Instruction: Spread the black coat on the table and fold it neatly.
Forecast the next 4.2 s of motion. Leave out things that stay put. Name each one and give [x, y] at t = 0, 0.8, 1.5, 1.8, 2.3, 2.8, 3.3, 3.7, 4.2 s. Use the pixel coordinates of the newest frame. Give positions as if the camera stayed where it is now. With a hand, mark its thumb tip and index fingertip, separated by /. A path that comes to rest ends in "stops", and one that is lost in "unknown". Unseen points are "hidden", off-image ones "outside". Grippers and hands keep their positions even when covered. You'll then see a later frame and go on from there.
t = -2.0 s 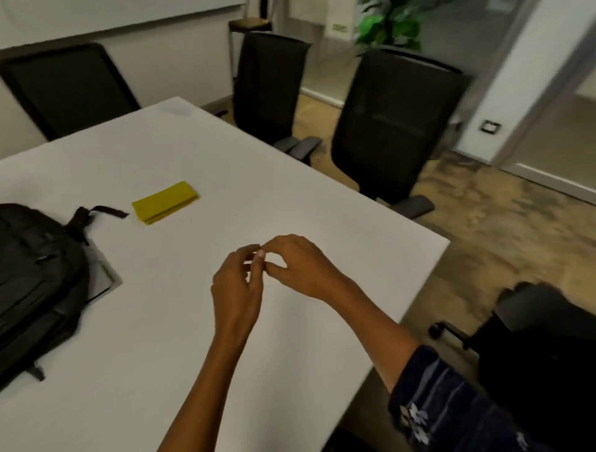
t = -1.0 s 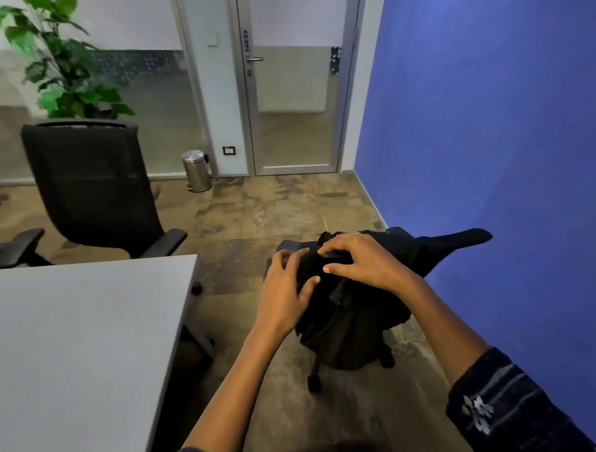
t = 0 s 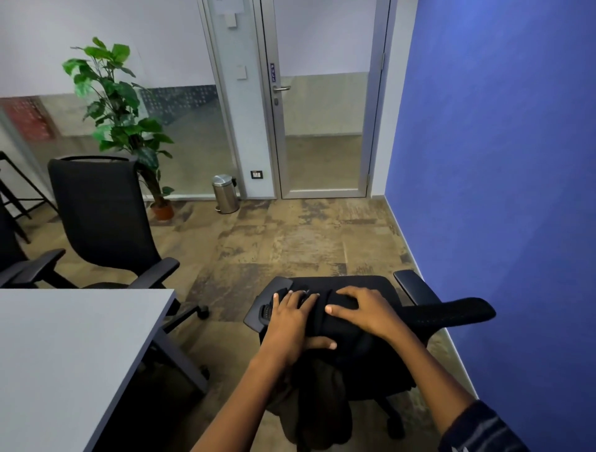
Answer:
black and brown hooded coat: [326, 359] [337, 362] [316, 350] [303, 331] [185, 284] outside outside outside outside
left hand: [336, 339]/[317, 287] [336, 313]/[325, 281] [288, 282]/[303, 255] [267, 281]/[268, 242] [131, 328]/[24, 255] outside outside outside outside
right hand: [325, 308]/[335, 293] [330, 293]/[330, 283] [308, 304]/[305, 260] [296, 272]/[288, 251] [145, 250]/[118, 216] outside outside outside outside

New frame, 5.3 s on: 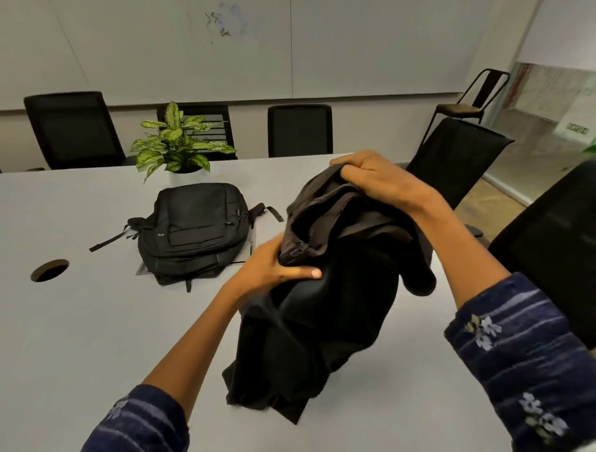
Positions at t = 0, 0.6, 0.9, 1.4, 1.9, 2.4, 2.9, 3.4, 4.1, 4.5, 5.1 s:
black and brown hooded coat: [326, 289] [294, 325] [292, 307] [301, 271] [286, 267] [288, 268] [290, 232] [299, 273] [306, 304] [317, 294] [324, 274]
left hand: [322, 268]/[315, 228] [282, 240]/[288, 251] [260, 223]/[264, 232] [245, 183]/[253, 187] [241, 159]/[258, 168] [209, 178]/[219, 184] [196, 156]/[204, 155] [187, 204]/[221, 202] [264, 256]/[271, 255] [273, 295]/[280, 292] [275, 244]/[277, 237]
right hand: [339, 168]/[329, 190] [301, 292]/[330, 298] [343, 251]/[353, 259] [345, 168]/[340, 180] [302, 261]/[326, 250] [356, 237]/[347, 227] [383, 173]/[361, 159] [382, 224]/[373, 223] [299, 243]/[296, 246] [319, 196]/[306, 200] [343, 168]/[329, 171]

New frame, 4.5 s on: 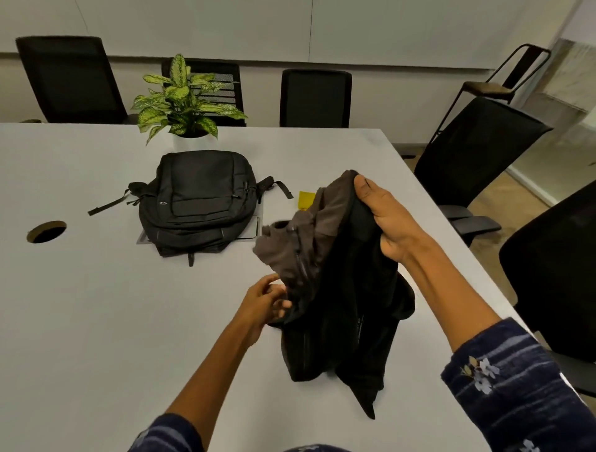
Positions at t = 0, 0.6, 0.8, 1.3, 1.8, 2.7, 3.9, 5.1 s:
black and brown hooded coat: [335, 289] [346, 268] [338, 264] [332, 211] [318, 258] [323, 227] [309, 192] [311, 297]
left hand: [284, 283]/[292, 280] [291, 229]/[292, 220] [265, 204]/[282, 205] [245, 93]/[245, 87] [233, 126]/[211, 165] [240, 188]/[234, 159] [176, 115]/[151, 115] [276, 255]/[270, 268]
right hand: [350, 180]/[334, 184] [383, 149]/[364, 151] [391, 156]/[379, 155] [437, 77]/[431, 103] [365, 203]/[374, 192] [404, 139]/[399, 130] [409, 101]/[422, 93] [258, 293]/[267, 252]

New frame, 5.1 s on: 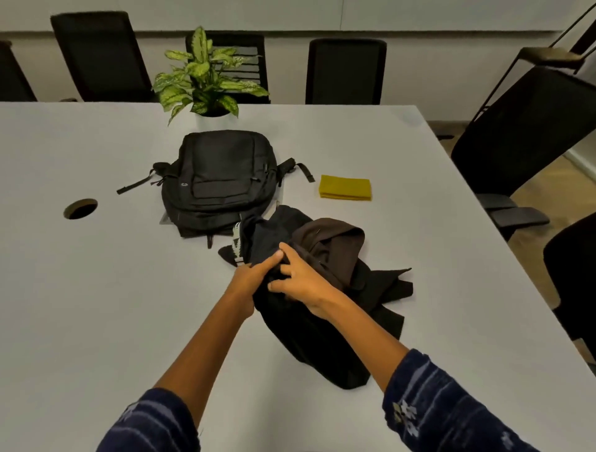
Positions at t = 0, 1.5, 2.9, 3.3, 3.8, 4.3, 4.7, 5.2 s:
black and brown hooded coat: [321, 294] [284, 315] [255, 309] [253, 305] [252, 310] [254, 308] [247, 304] [247, 301]
left hand: [285, 249]/[281, 260] [222, 325]/[215, 320] [157, 296]/[128, 275] [247, 349]/[235, 353] [297, 418]/[293, 387] [257, 385]/[245, 395] [180, 372]/[155, 367] [294, 354]/[294, 327]
right hand: [266, 287]/[278, 243] [314, 233]/[326, 232] [292, 340]/[303, 326] [279, 366]/[281, 361] [334, 336]/[339, 303] [384, 277]/[375, 278] [372, 313]/[366, 279] [383, 284]/[388, 278]

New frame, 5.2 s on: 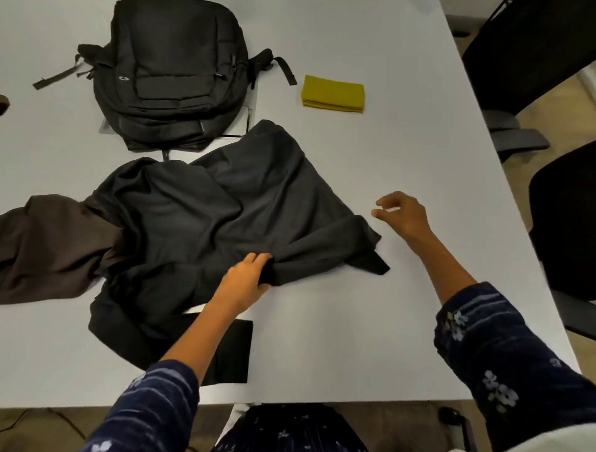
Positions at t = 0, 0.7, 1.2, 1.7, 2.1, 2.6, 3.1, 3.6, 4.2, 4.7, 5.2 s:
black and brown hooded coat: [214, 228] [219, 218] [212, 222] [206, 224] [206, 223] [203, 222] [203, 224] [183, 225] [146, 246] [152, 237] [152, 232]
left hand: [268, 283]/[268, 256] [188, 244]/[187, 238] [185, 244]/[183, 242] [184, 245]/[183, 242] [184, 244]/[184, 241] [184, 243]/[183, 240] [186, 237]/[180, 240] [186, 218]/[179, 219] [282, 204]/[281, 189] [257, 191]/[271, 204] [270, 168]/[275, 160]
right hand: [371, 212]/[376, 206] [332, 286]/[339, 277] [322, 277]/[322, 261] [322, 291]/[327, 282] [320, 285]/[324, 280] [315, 292]/[317, 285] [319, 296]/[318, 284] [323, 203]/[326, 194] [281, 182]/[289, 172] [278, 188]/[275, 181] [295, 157]/[290, 152]

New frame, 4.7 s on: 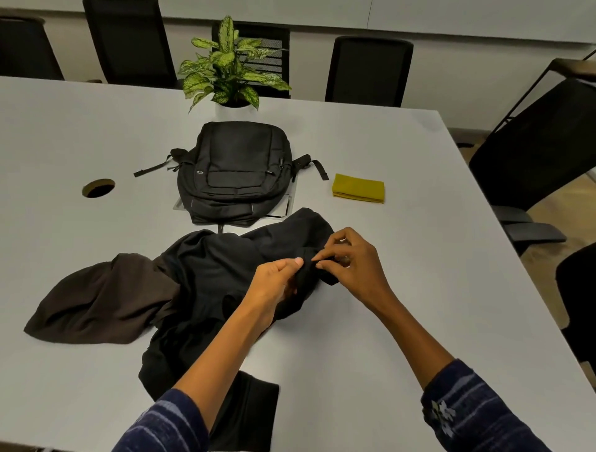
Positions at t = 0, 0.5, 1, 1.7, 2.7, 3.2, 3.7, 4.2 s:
black and brown hooded coat: [219, 289] [220, 285] [221, 283] [232, 287] [310, 164] [327, 78] [339, 64] [334, 191]
left hand: [300, 260]/[309, 271] [311, 244]/[314, 238] [307, 255]/[312, 249] [233, 347]/[217, 334] [231, 81]/[194, 50] outside [219, 4]/outside [227, 115]/[222, 95]
right hand: [316, 259]/[314, 253] [331, 236]/[328, 233] [331, 236]/[326, 230] [417, 155]/[415, 151] [475, 112]/[470, 117] outside outside [511, 137]/[499, 128]

